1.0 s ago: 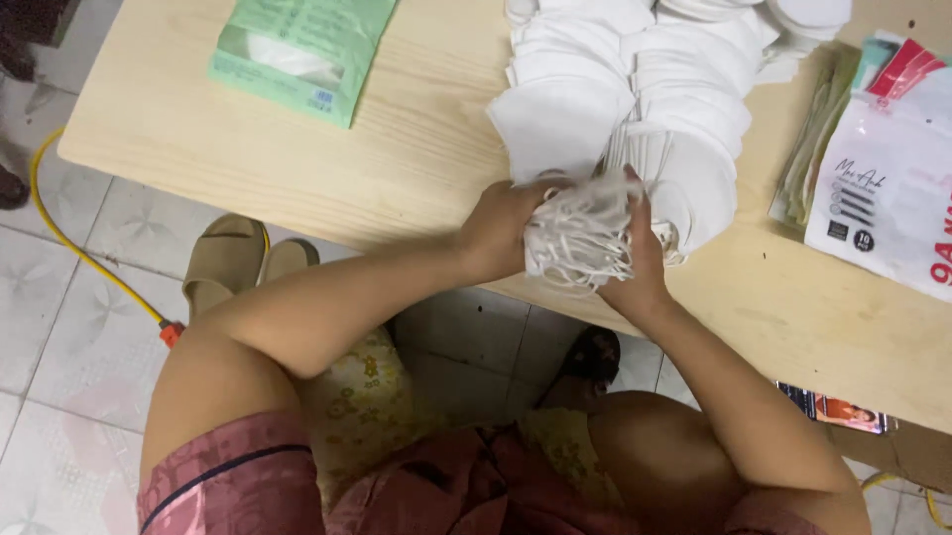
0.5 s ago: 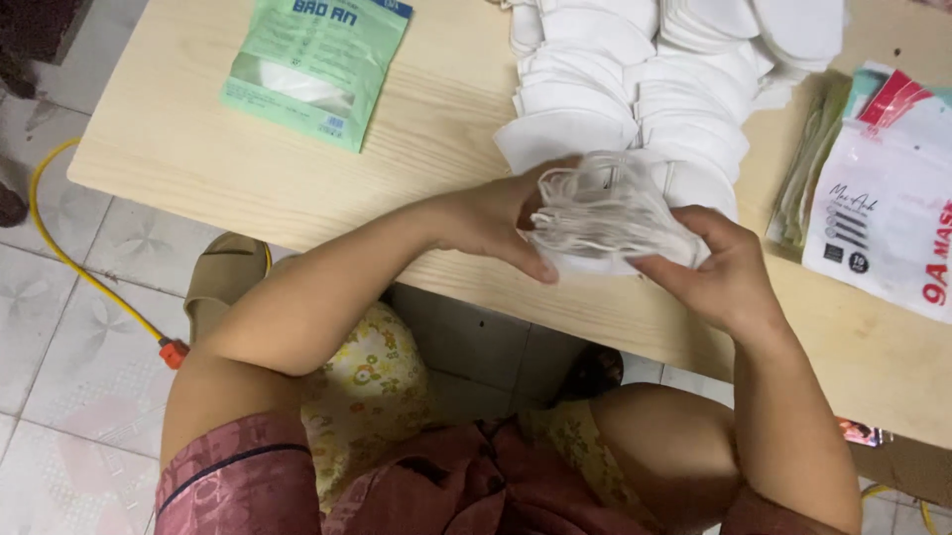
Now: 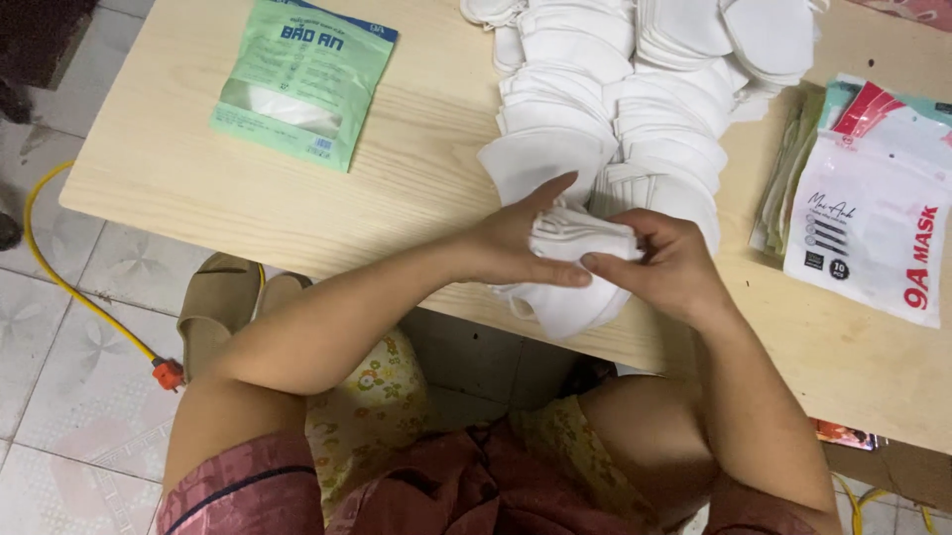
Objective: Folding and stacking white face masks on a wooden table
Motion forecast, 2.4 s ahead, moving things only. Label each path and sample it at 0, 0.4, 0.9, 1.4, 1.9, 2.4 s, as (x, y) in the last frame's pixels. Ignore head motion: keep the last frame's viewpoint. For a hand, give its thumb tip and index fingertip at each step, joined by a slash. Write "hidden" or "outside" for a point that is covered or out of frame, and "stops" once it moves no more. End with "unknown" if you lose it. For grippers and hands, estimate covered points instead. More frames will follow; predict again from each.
stack of white face masks: (573, 265) (565, 236) (559, 206) (558, 218) (548, 216) (529, 172)
left hand: (586, 293)/(576, 180) (553, 223)/(561, 180) (539, 186)/(546, 150) (555, 194)/(567, 152) (545, 192)/(551, 155) (510, 150)/(519, 113)
right hand: (584, 264)/(597, 230) (627, 244)/(640, 184) (645, 205)/(682, 145) (640, 202)/(625, 190) (631, 222)/(638, 174) (560, 226)/(560, 218)

